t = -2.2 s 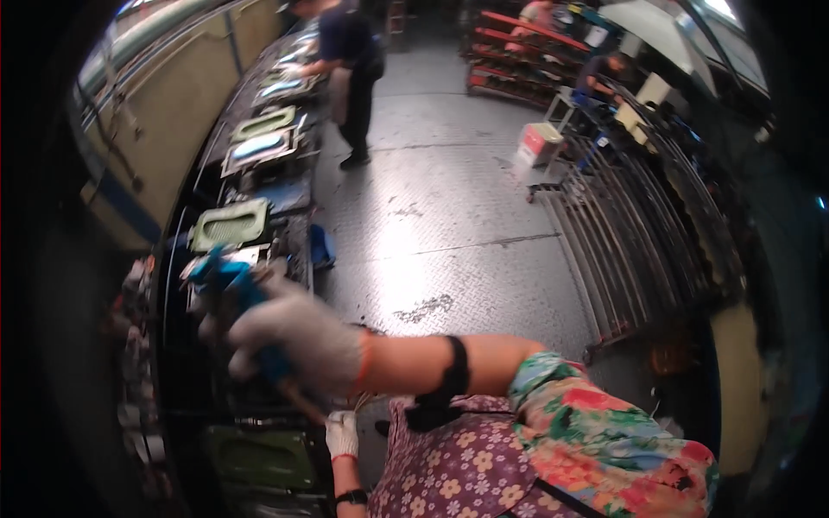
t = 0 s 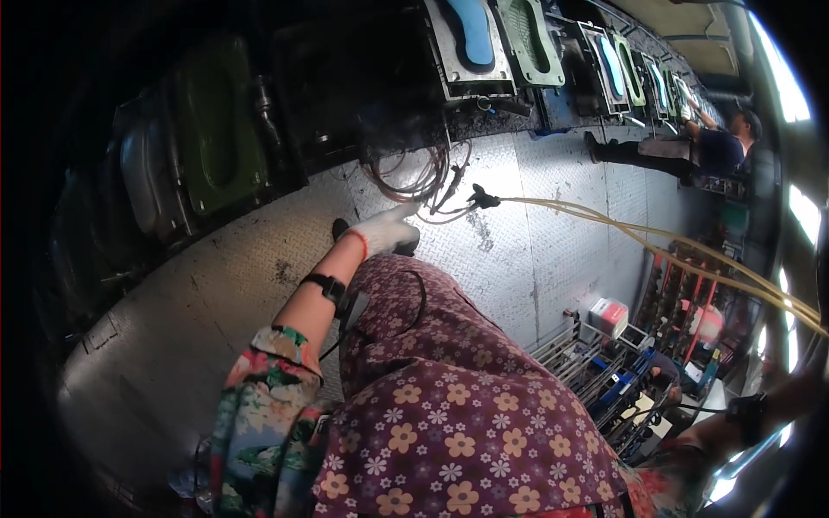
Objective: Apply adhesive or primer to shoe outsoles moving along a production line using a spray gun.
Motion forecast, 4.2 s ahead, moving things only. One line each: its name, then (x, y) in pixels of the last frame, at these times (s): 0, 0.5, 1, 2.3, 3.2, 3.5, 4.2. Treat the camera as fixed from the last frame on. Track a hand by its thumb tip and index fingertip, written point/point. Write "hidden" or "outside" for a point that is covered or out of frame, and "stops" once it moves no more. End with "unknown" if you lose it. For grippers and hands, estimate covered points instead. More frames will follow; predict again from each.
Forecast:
blue spray gun: hidden hidden hidden (697, 257) (627, 221) (567, 193) (541, 184)
yellowish twin spray hose: hidden (614, 259) (613, 286) (579, 264) (564, 246) (531, 231) (499, 241)
left hand: (417, 234)/(416, 214) (526, 214)/(535, 228) (402, 210)/(414, 205) (337, 276)/(343, 266) (423, 220)/(419, 221) (427, 138)/(417, 127) (413, 92)/(424, 68)

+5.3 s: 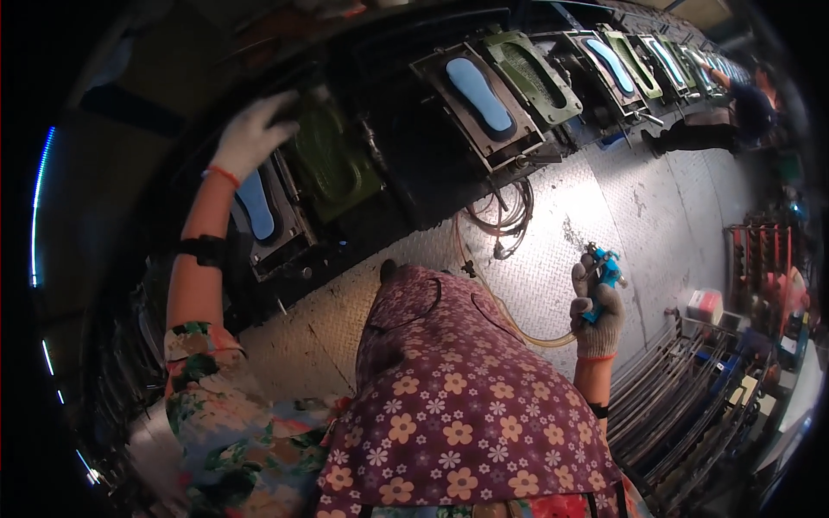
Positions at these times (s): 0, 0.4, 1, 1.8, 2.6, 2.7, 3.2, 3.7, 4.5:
blue spray gun: (604, 277) (655, 315) (669, 302) (736, 249) (744, 197) (743, 193) (746, 180) (746, 174) (741, 188)
yellowish twin spray hose: (531, 339) (543, 326) (585, 309) (685, 263) (714, 219) (712, 214) (716, 198) (730, 194) (720, 196)
left hand: (292, 125)/(292, 95) (356, 210)/(352, 192) (511, 121)/(510, 108) (541, 128)/(534, 112) (604, 104)/(587, 96) (597, 98)/(584, 98) (591, 163)/(579, 165) (629, 99)/(623, 87) (649, 116)/(637, 101)
right hand: (603, 288)/(595, 258) (651, 321)/(655, 291) (668, 305)/(672, 283) (737, 252)/(733, 241) (745, 200)/(741, 192) (744, 195)/(740, 187) (746, 182)/(742, 175) (748, 176)/(743, 169) (743, 186)/(740, 185)

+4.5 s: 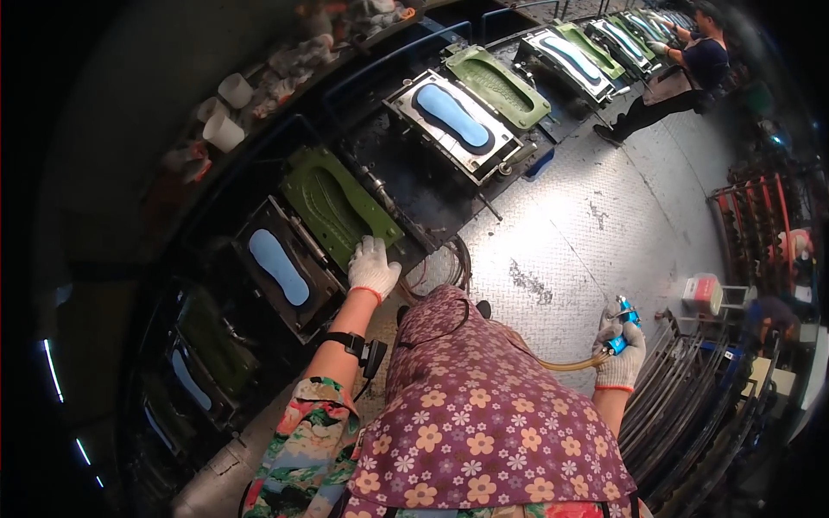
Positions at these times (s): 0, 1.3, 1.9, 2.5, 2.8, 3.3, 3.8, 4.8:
blue spray gun: (624, 322) (555, 213) (642, 229) (672, 230) (667, 207) (599, 88) (629, 115) (669, 181)
yellowish twin spray hose: (551, 365) (565, 270) (636, 289) (662, 277) (656, 255) (619, 164) (632, 166) (652, 205)
left hand: (393, 266)/(376, 242) (391, 255)/(371, 240) (504, 163)/(501, 152) (523, 141)/(516, 133) (522, 144)/(513, 134) (527, 146)/(516, 133) (527, 151)/(515, 135) (522, 145)/(506, 134)
right hand: (629, 319)/(627, 310) (560, 234)/(548, 194) (643, 244)/(635, 219) (671, 240)/(666, 222) (668, 213)/(662, 199) (605, 104)/(603, 79) (633, 120)/(621, 107) (671, 178)/(663, 176)

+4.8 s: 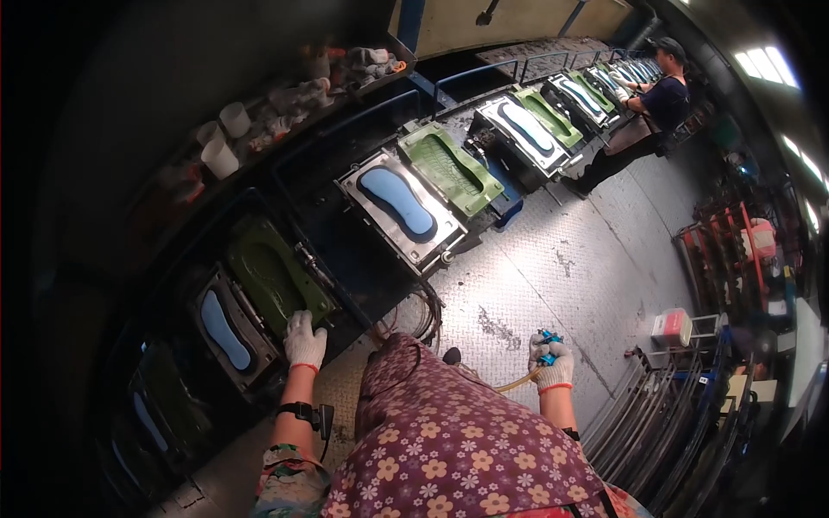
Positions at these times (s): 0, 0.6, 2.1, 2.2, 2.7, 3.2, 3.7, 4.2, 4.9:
blue spray gun: (548, 346) (565, 320) (608, 286) (611, 279) (615, 256) (623, 245) (629, 233) (632, 223) (635, 208)
yellowish twin spray hose: (508, 385) (529, 360) (588, 315) (590, 308) (594, 287) (610, 271) (613, 261) (620, 248) (626, 233)
left hand: (319, 330)/(307, 312) (321, 330)/(301, 313) (431, 213)/(429, 208) (439, 212)/(432, 207) (473, 214)/(464, 206) (508, 208)/(500, 199) (493, 197)/(486, 193) (489, 190)/(478, 189) (483, 187)/(471, 188)
right hand: (552, 342)/(541, 336) (566, 317)/(559, 309) (610, 281)/(602, 278) (613, 274)/(607, 271) (616, 252)/(610, 247) (626, 241)/(619, 237) (630, 229)/(624, 226) (634, 219)/(627, 216) (635, 204)/(627, 201)

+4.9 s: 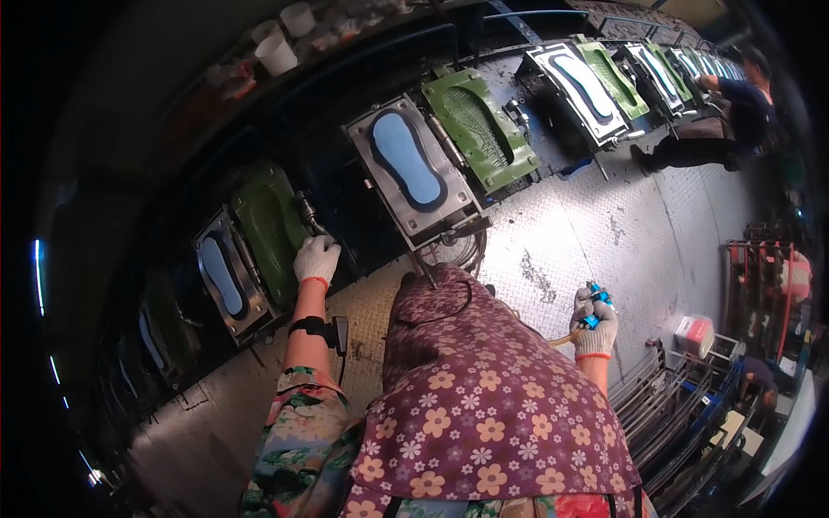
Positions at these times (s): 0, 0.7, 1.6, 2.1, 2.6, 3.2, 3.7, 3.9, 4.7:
blue spray gun: (596, 304) (512, 174) (630, 215) (599, 134) (628, 152) (629, 85) (648, 73) (670, 122) (711, 196)
yellowish twin spray hose: (557, 341) (536, 264) (610, 283) (613, 218) (638, 210) (643, 161) (650, 142) (675, 177) (712, 228)
left hand: (335, 246)/(328, 241) (370, 272)/(361, 261) (481, 189)/(478, 175) (526, 193)/(511, 180) (528, 189)/(512, 184) (525, 183)/(510, 184) (524, 184)/(505, 185) (526, 179)/(507, 181) (619, 132)/(608, 116)
right hand: (598, 301)/(591, 286) (513, 197)/(504, 160) (627, 225)/(620, 205) (601, 152)/(601, 121) (631, 170)/(625, 137) (633, 100)/(624, 76) (651, 84)/(642, 61) (673, 132)/(663, 111) (713, 202)/(705, 188)

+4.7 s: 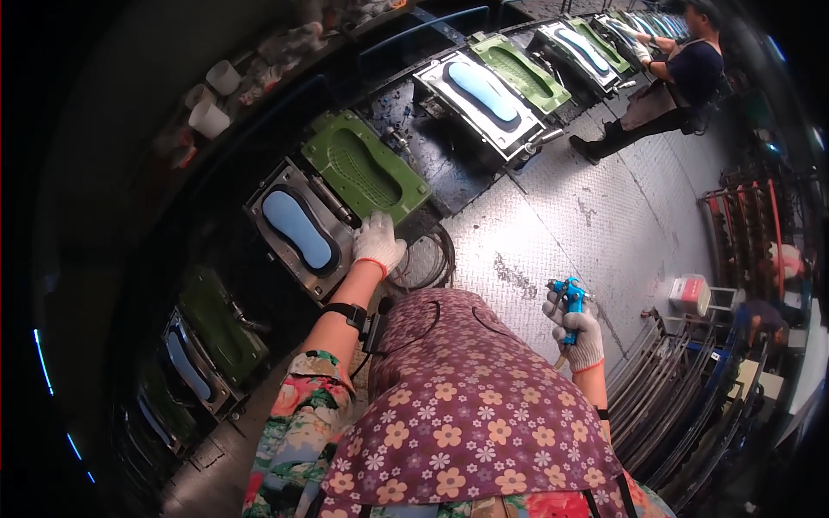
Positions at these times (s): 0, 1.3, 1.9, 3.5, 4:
blue spray gun: (571, 302) (591, 242) (541, 175) (566, 50) (642, 154)
yellowish twin spray hose: (558, 364) (598, 300) (571, 234) (588, 121) (652, 201)
left hand: (397, 241)/(384, 217) (399, 244)/(379, 221) (395, 239)/(373, 224) (392, 232)/(366, 225) (524, 120)/(519, 108)
right hand: (569, 319)/(566, 284) (596, 259)/(583, 230) (551, 196)/(534, 159) (573, 62)/(556, 36) (647, 163)/(632, 148)

